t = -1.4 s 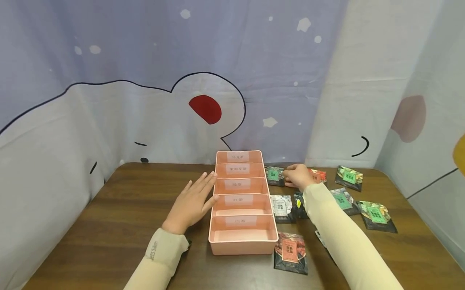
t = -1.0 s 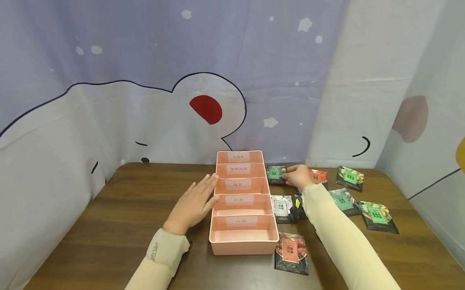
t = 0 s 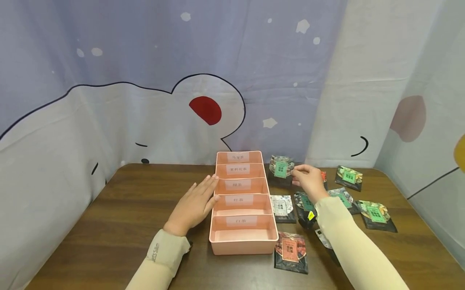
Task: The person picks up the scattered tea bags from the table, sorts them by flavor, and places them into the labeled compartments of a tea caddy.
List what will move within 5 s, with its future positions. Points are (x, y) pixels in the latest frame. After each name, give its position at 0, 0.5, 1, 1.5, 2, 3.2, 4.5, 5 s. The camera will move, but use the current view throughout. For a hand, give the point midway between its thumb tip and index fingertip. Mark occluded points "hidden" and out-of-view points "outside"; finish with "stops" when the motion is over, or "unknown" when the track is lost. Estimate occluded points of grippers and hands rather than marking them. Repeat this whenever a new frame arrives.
green and black tea bag: (281, 169) (287, 168) (271, 168) (253, 176) (254, 185) (252, 191) stops
right hand: (289, 170) (295, 167) (281, 168) (266, 175) (264, 181) (278, 182) (286, 193) (284, 193)

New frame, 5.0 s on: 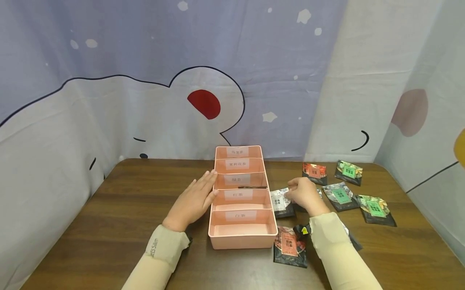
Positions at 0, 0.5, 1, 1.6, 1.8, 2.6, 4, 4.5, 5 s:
white and black tea bag: (281, 202) (281, 200) (282, 191) (285, 180) (287, 177) (270, 180) (253, 220) (255, 228) (257, 232)
right hand: (284, 189) (284, 188) (287, 179) (294, 171) (296, 169) (281, 172) (263, 212) (265, 221) (269, 221)

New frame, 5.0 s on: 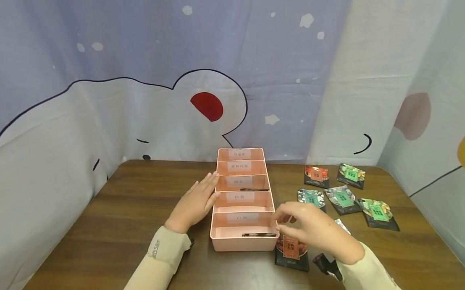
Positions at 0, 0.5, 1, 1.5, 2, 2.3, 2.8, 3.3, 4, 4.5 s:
dark red and black tea bag: (291, 250) (291, 250) (291, 250) (292, 249) (291, 246) (291, 240) (290, 222) (288, 201) (292, 186) (279, 186)
right hand: (271, 224) (283, 218) (291, 235) (296, 239) (293, 235) (294, 231) (292, 216) (293, 195) (301, 180) (292, 182)

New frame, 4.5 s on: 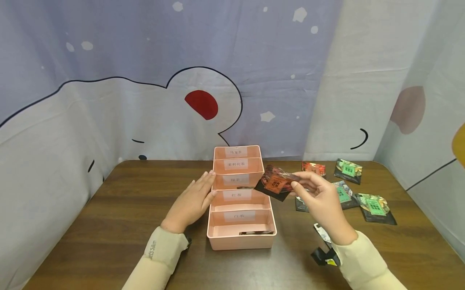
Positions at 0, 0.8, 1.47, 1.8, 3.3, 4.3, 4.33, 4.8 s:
dark red and black tea bag: (275, 184) (259, 196) (254, 206) stops
right hand: (288, 179) (271, 192) (266, 204) (265, 206) (307, 178) (313, 193) (312, 194) (312, 200)

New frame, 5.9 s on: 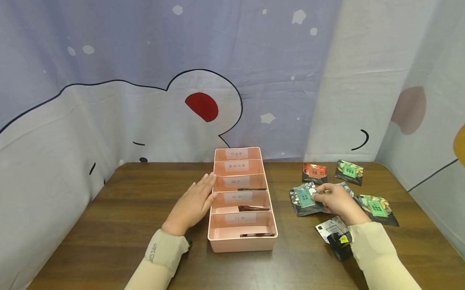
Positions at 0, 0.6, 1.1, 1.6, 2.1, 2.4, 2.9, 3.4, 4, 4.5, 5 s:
teal floral tea bag: (305, 199) (302, 191) (297, 184) (293, 177) (283, 168) (273, 160) (254, 157) (251, 168) (251, 173) stops
right hand: (309, 195) (309, 190) (305, 183) (302, 178) (293, 170) (282, 163) (264, 156) (261, 166) (260, 172) (277, 166) (301, 160)

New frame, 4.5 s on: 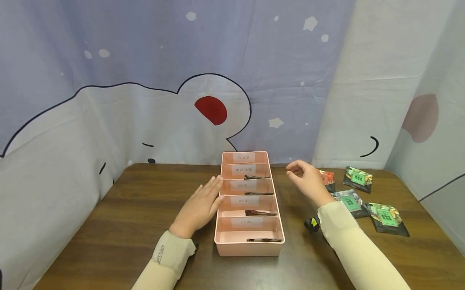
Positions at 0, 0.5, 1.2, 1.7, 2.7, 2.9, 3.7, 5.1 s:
bright red and black tea bag: (327, 179) (327, 179) (322, 179) (320, 179) (318, 180) (315, 179) (305, 174) (291, 170)
right hand: (284, 171) (309, 165) (322, 180) (322, 181) (323, 177) (321, 175) (312, 173) (301, 174)

